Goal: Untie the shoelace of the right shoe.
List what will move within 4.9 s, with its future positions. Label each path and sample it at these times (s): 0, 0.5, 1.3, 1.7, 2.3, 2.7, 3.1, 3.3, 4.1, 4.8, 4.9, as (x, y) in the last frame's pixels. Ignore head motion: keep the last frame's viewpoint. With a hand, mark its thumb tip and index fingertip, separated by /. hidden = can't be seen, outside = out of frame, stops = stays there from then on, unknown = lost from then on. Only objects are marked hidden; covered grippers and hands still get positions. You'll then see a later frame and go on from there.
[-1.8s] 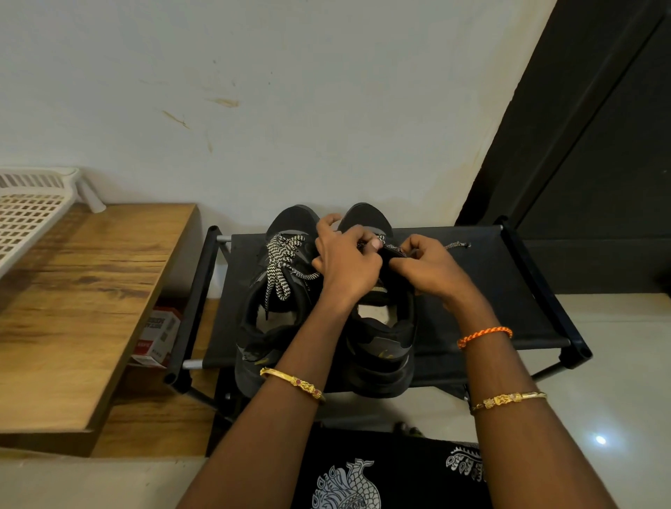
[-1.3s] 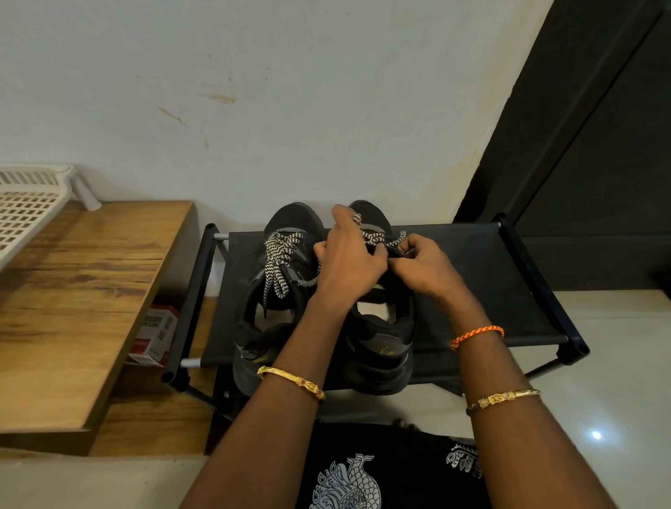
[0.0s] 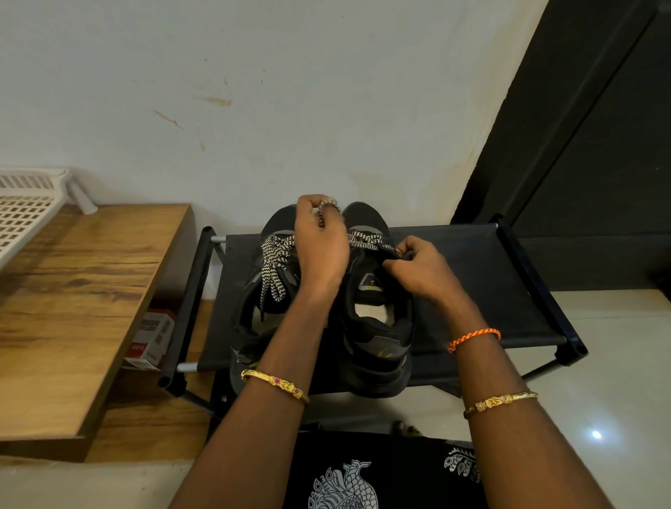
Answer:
black-and-white striped shoelace: (356, 238) (374, 244) (374, 242) (368, 237) (363, 240) (345, 239) (355, 239) (361, 240) (378, 235) (363, 239) (369, 238)
left hand: (333, 204)/(338, 202) (362, 246)/(366, 245) (373, 242)/(374, 240) (348, 238)/(353, 228) (344, 273)/(356, 249) (357, 271)/(354, 256) (352, 264)/(352, 247) stops
right hand: (384, 262)/(392, 260) (384, 264)/(391, 261) (386, 263)/(392, 262) (385, 263)/(393, 261) (379, 233)/(372, 227) (366, 247)/(360, 240) (388, 226)/(385, 229) (394, 228)/(393, 226) (426, 202)/(427, 199) (381, 218)/(377, 219) (404, 203)/(404, 202)

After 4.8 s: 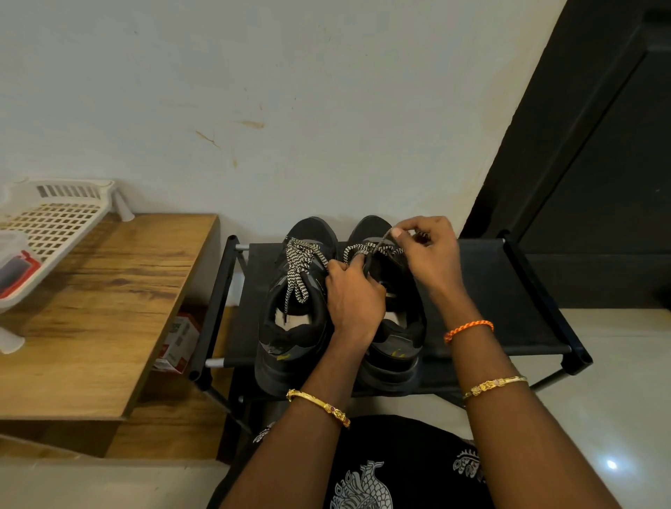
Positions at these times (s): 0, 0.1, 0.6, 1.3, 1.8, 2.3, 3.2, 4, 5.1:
black-and-white striped shoelace: (380, 248) (385, 247) (363, 249) (396, 254) (393, 250) (387, 248) (387, 249) (380, 246) (374, 237)
left hand: (366, 272)/(364, 253) (366, 272)/(365, 255) (365, 274)/(364, 258) (369, 268)/(357, 250) (381, 250)/(389, 240) (391, 264)/(388, 248) (386, 250)/(384, 249) (364, 221)/(366, 218) (358, 211)/(362, 209)
right hand: (396, 229)/(393, 230) (417, 216)/(418, 214) (378, 254)/(372, 252) (445, 240)/(456, 239) (392, 253)/(394, 255) (402, 248)/(400, 260) (400, 249)/(398, 258) (400, 251)/(403, 263) (399, 267)/(403, 269)

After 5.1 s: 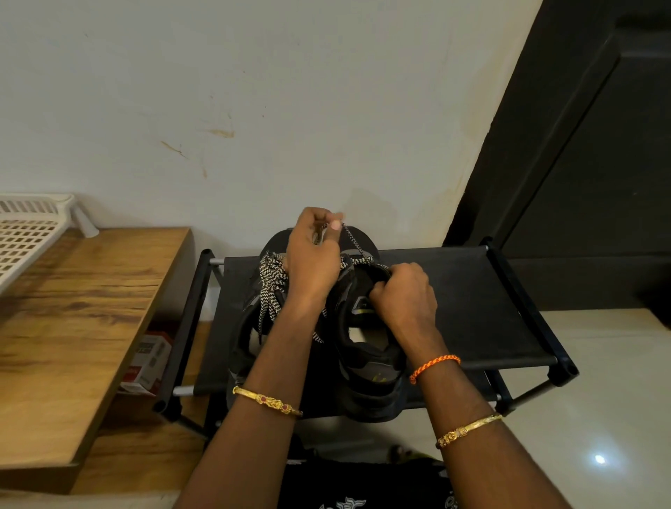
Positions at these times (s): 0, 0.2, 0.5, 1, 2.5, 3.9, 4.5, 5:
black-and-white striped shoelace: (351, 252) (369, 262) (375, 264) (353, 251) (341, 262) (339, 263) (366, 258) (338, 264)
left hand: (334, 224)/(338, 222) (347, 246)/(355, 245) (363, 260)/(365, 260) (333, 231)/(339, 229) (364, 290)/(353, 287) (345, 292)/(343, 264) stops
right hand: (381, 281)/(384, 282) (380, 281)/(383, 283) (378, 278)/(384, 283) (379, 281)/(383, 281) (360, 264)/(351, 260) (354, 263)/(351, 261) (415, 224)/(413, 218) (359, 261)/(352, 264)

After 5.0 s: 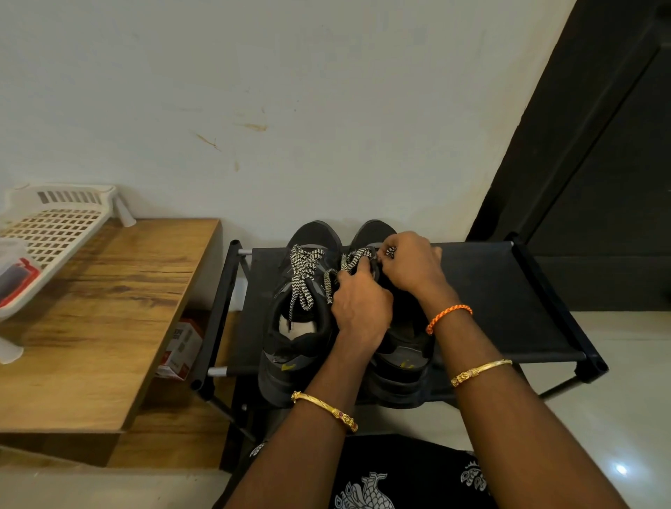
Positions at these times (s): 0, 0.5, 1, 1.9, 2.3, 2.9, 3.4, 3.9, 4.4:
black-and-white striped shoelace: (364, 255) (390, 250) (360, 255) (364, 253) (377, 255) (390, 253) (406, 254) (405, 252) (394, 250)
left hand: (373, 286)/(367, 256) (379, 285)/(366, 258) (375, 287)/(365, 260) (378, 285)/(363, 262) (380, 287)/(359, 261) (384, 261)/(378, 232) (397, 260)/(397, 245) (390, 252)/(389, 259) (392, 252)/(388, 246)
right hand: (385, 253)/(377, 256) (435, 220)/(434, 214) (386, 250)/(381, 253) (380, 252)/(377, 254) (414, 255)/(408, 260) (396, 269)/(401, 263) (421, 261)/(410, 263) (412, 264)/(406, 264) (413, 265)/(406, 266)

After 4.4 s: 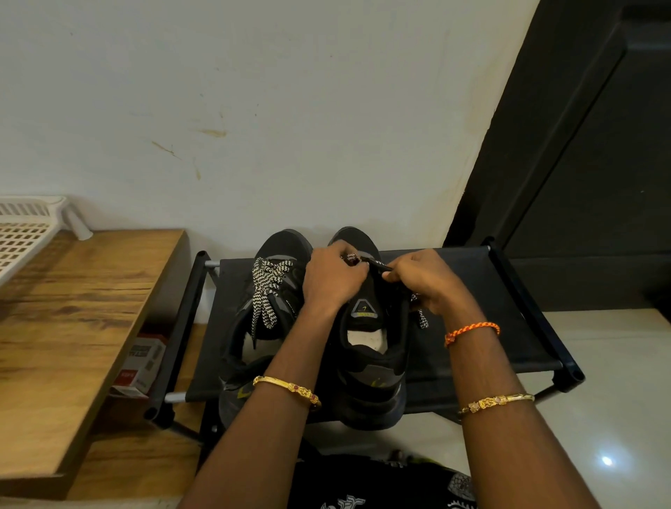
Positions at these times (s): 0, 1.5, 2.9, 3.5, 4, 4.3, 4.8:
black-and-white striped shoelace: (365, 259) (367, 262) (339, 234) (372, 263) (332, 260) (304, 210) (328, 261)
left hand: (362, 262)/(359, 255) (354, 255)/(355, 257) (314, 210)/(317, 208) (355, 267)/(360, 261) (293, 215)/(294, 219) (325, 237)/(300, 215) (354, 304)/(331, 273)
right hand: (385, 275)/(378, 276) (380, 277)/(377, 276) (380, 282)/(381, 277) (379, 280)/(381, 275) (382, 282)/(383, 283) (366, 274)/(367, 263) (352, 261)/(346, 257)

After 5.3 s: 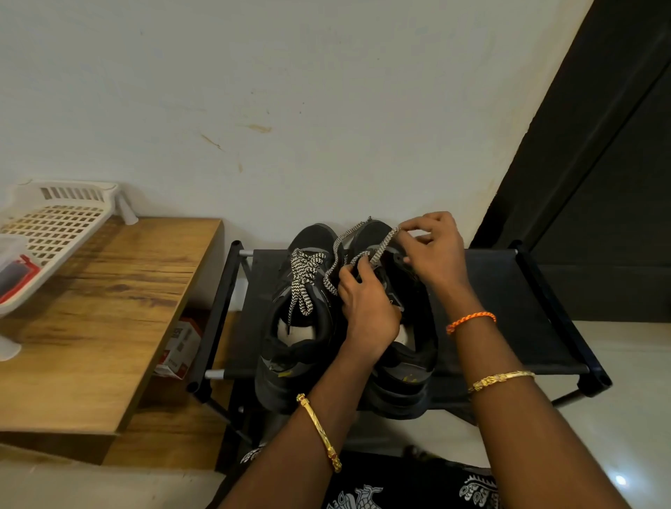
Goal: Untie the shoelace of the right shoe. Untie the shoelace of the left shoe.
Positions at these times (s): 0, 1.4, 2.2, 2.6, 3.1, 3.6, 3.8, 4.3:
black-and-white striped shoelace: (380, 248) (417, 250) (408, 242) (397, 254) (386, 262) (414, 259) (422, 262) (405, 256)
left hand: (390, 309)/(363, 256) (386, 309)/(373, 257) (385, 308)/(370, 259) (388, 309)/(370, 259) (390, 306)/(369, 258) (386, 307)/(371, 259) (390, 308)/(371, 261) (392, 211)/(395, 167)
right hand: (396, 230)/(397, 230) (429, 214)/(422, 206) (413, 220)/(405, 215) (413, 230)/(401, 227) (392, 262)/(391, 269) (410, 249)/(407, 245) (425, 243)/(422, 243) (387, 253)/(400, 212)

